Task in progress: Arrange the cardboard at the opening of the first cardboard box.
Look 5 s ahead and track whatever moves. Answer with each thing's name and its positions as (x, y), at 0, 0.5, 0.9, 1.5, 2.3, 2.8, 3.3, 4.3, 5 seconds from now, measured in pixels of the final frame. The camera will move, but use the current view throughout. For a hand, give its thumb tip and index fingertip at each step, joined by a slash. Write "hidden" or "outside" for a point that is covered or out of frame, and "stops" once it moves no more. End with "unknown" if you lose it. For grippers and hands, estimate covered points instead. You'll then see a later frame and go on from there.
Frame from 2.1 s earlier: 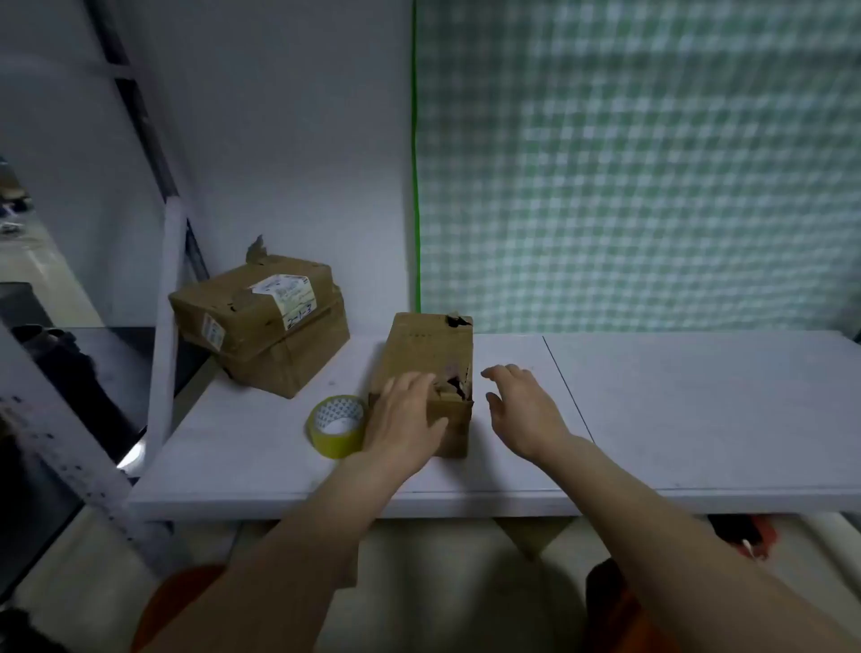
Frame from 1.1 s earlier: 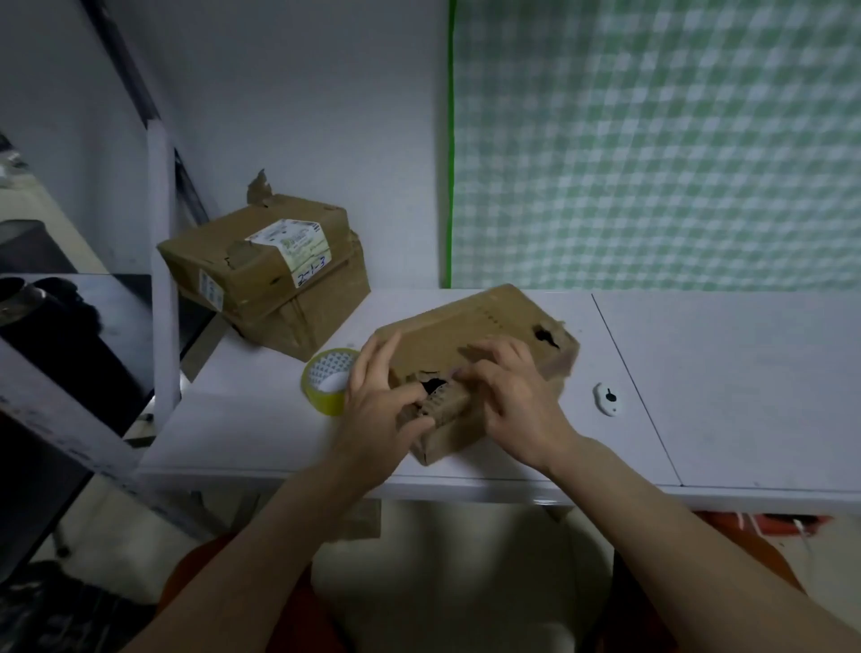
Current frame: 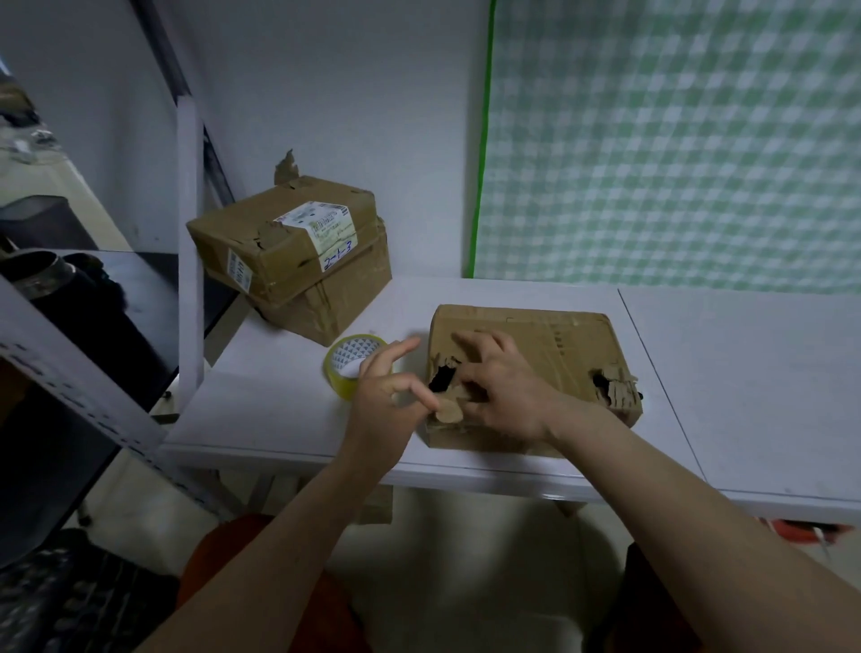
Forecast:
brown cardboard box with torn holes: (530, 377) (531, 378) (530, 379) (530, 378) (534, 378) (532, 378) (535, 377) (502, 361) (521, 370)
left hand: (430, 403)/(435, 411) (445, 396)/(439, 379) (441, 393)/(442, 386) (457, 381)/(428, 351) (424, 352)/(427, 367) (424, 363)/(424, 356) (445, 377)/(432, 366) (443, 394)/(443, 393) (476, 391)/(486, 391)
right hand: (456, 403)/(452, 391) (453, 407)/(466, 393) (445, 405)/(447, 382) (452, 418)/(457, 406) (449, 356)/(454, 353) (444, 367)/(452, 372) (463, 358)/(467, 352) (472, 363)/(473, 367) (502, 396)/(517, 411)

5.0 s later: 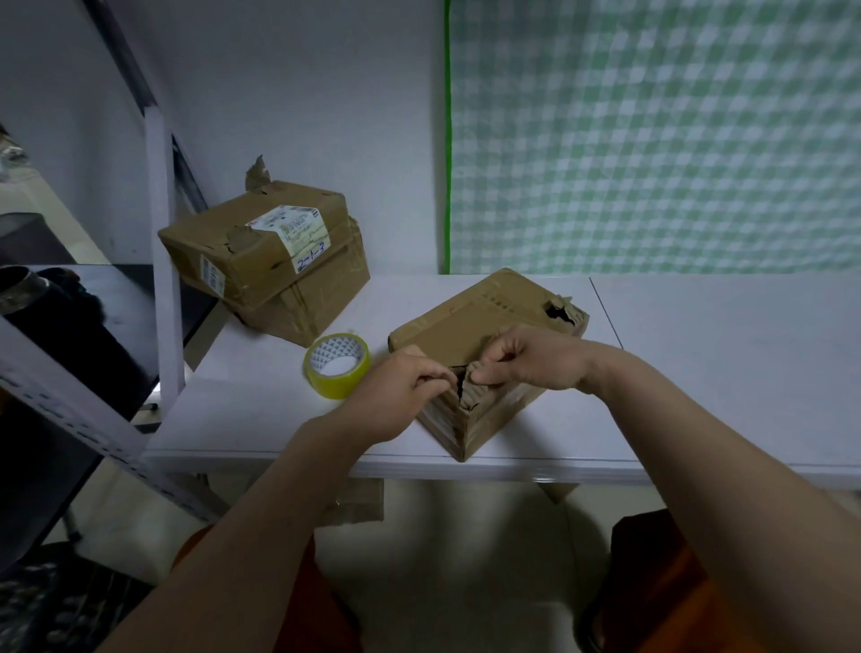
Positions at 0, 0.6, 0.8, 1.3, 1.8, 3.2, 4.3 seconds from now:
left hand: (445, 380)/(456, 380) (446, 371)/(449, 377) (444, 372)/(449, 380) (450, 376)/(452, 375) (449, 374)/(445, 380) (468, 404)/(467, 376) (469, 407)/(482, 375)
right hand: (469, 382)/(484, 396) (464, 380)/(478, 389) (461, 381)/(475, 387) (473, 379)/(476, 367) (477, 369)/(475, 370) (499, 358)/(491, 353) (500, 357)/(494, 353)

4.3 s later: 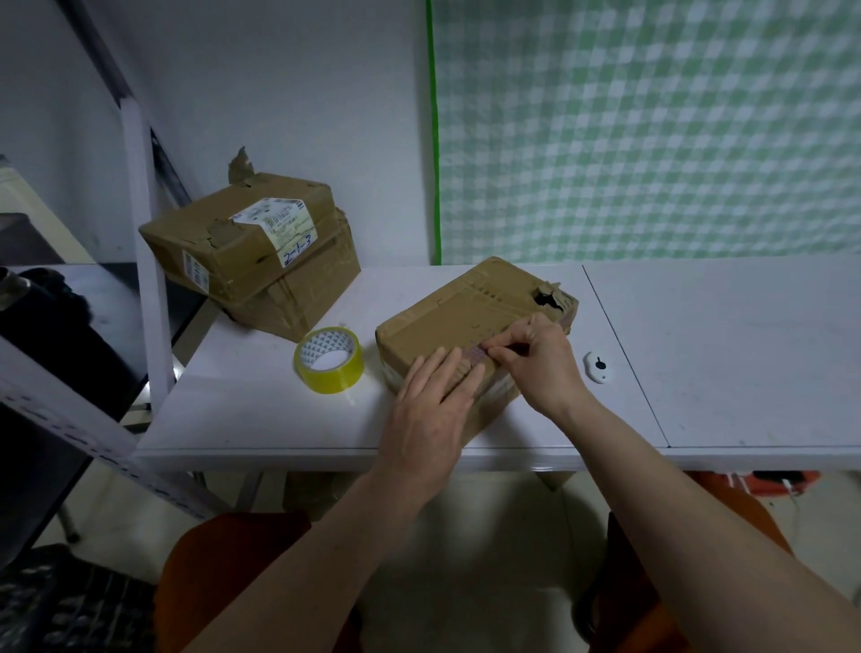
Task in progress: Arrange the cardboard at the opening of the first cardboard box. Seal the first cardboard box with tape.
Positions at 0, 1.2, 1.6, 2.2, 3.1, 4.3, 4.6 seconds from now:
brown cardboard box with torn holes: (476, 347) (475, 346) (479, 348) (469, 340) stops
left hand: (460, 397)/(473, 365) (454, 444)/(465, 383) (438, 451)/(464, 386) (472, 453)/(478, 373) (474, 376)/(475, 341) (331, 397)/(318, 357) (342, 390)/(332, 380)
right hand: (491, 347)/(484, 342) (471, 372)/(453, 359) (484, 385)/(465, 365) (487, 363)/(467, 361) (517, 338)/(492, 320) (364, 435)/(350, 404) (369, 428)/(363, 394)

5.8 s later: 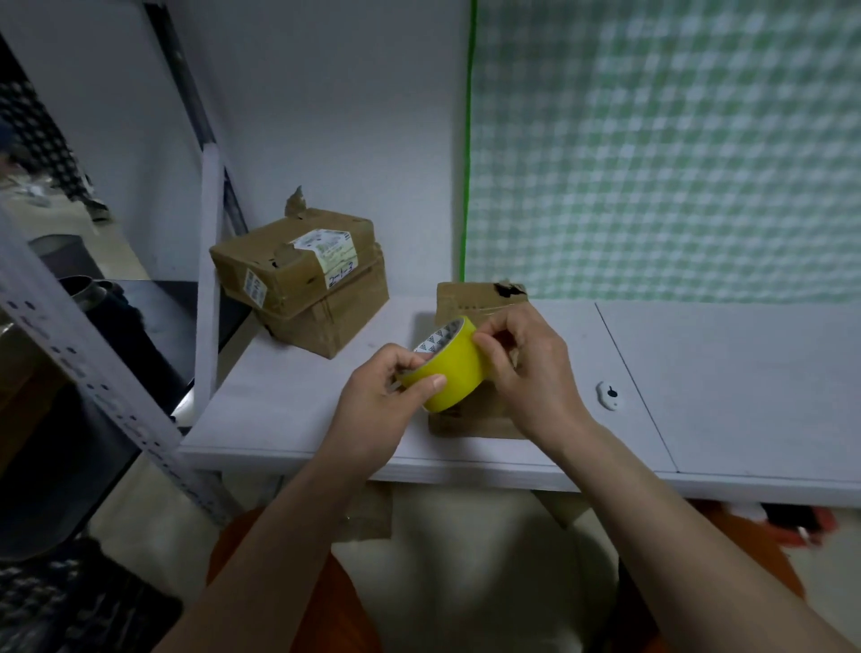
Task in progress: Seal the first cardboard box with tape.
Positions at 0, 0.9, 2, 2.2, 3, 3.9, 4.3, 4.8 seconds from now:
yellow tape roll: (447, 365) (470, 351) (456, 390) (466, 402) (528, 387) (581, 381) (606, 352) (599, 352)
left hand: (440, 379)/(430, 375) (485, 347)/(479, 338) (499, 348)/(499, 327) (513, 358)/(501, 347) (463, 314)/(470, 318) (501, 347)/(508, 360) (476, 338)/(479, 354) (486, 336)/(485, 347)
right hand: (480, 334)/(481, 340) (504, 342)/(503, 347) (509, 324)/(509, 329) (514, 320)/(503, 318) (535, 409)/(527, 389) (593, 388)/(589, 354) (643, 374)/(637, 327) (629, 367)/(620, 345)

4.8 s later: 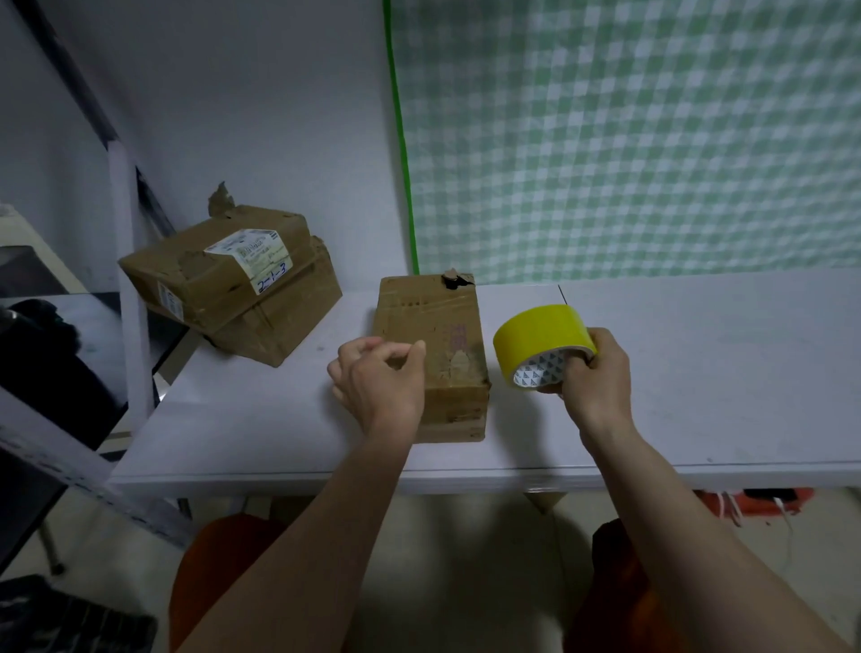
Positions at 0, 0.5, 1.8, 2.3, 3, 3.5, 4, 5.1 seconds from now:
brown cardboard box with torn holes: (432, 355) (432, 355) (432, 355) (432, 355) (432, 355) (432, 355) (432, 355) (401, 344)
yellow tape roll: (545, 346) (540, 347) (530, 355) (533, 356) (532, 358) (526, 360) (525, 362) (503, 356)
left hand: (419, 339)/(417, 352) (419, 342)/(417, 355) (397, 360)/(363, 355) (494, 432)/(484, 361) (512, 435)/(489, 340) (501, 417)/(439, 341) (490, 411)/(431, 343) (449, 383)/(393, 328)
right hand: (575, 362)/(566, 337) (574, 362)/(557, 337) (558, 368)/(539, 343) (560, 369)/(544, 345) (557, 369)/(544, 346) (553, 375)/(539, 353) (553, 377)/(537, 354) (500, 369)/(504, 364)

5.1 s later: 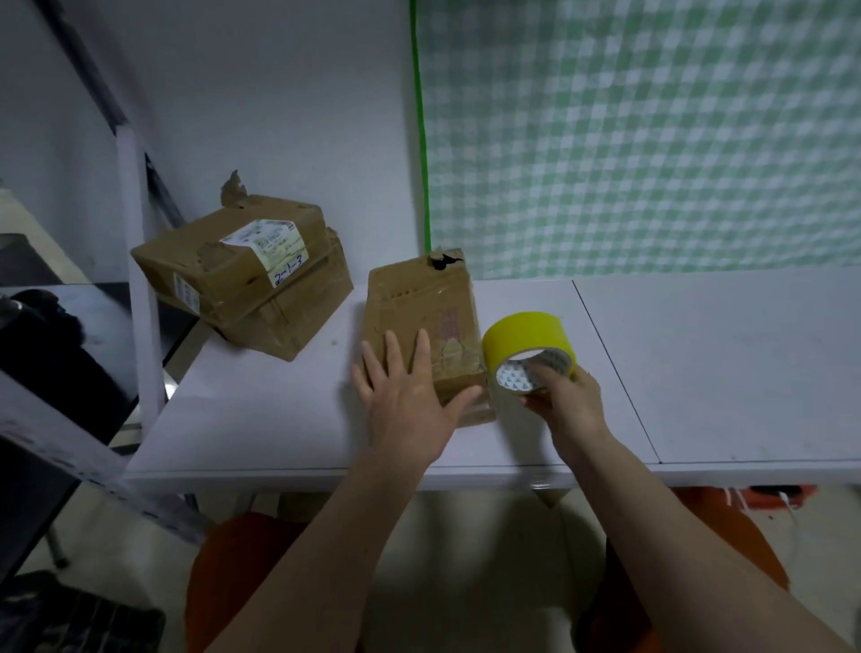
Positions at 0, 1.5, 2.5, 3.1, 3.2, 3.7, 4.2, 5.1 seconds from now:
brown cardboard box with torn holes: (425, 339) (410, 354) (423, 344) (405, 345) (415, 338) (436, 352) (431, 355) (451, 351)
yellow tape roll: (529, 353) (518, 311) (528, 322) (505, 321) (500, 301) (464, 344) (480, 340) (563, 312)
left hand: (478, 380)/(419, 323) (454, 389)/(393, 302) (475, 383)/(399, 295) (446, 388)/(385, 316) (451, 386)/(392, 308) (450, 415)/(408, 345) (465, 404)/(420, 317) (468, 404)/(424, 310)
right hand: (527, 366)/(529, 361) (544, 307)/(527, 307) (524, 336)/(521, 326) (475, 343)/(460, 358) (480, 322)/(469, 336) (495, 340)/(499, 326) (492, 346)/(489, 355) (597, 323)/(579, 314)

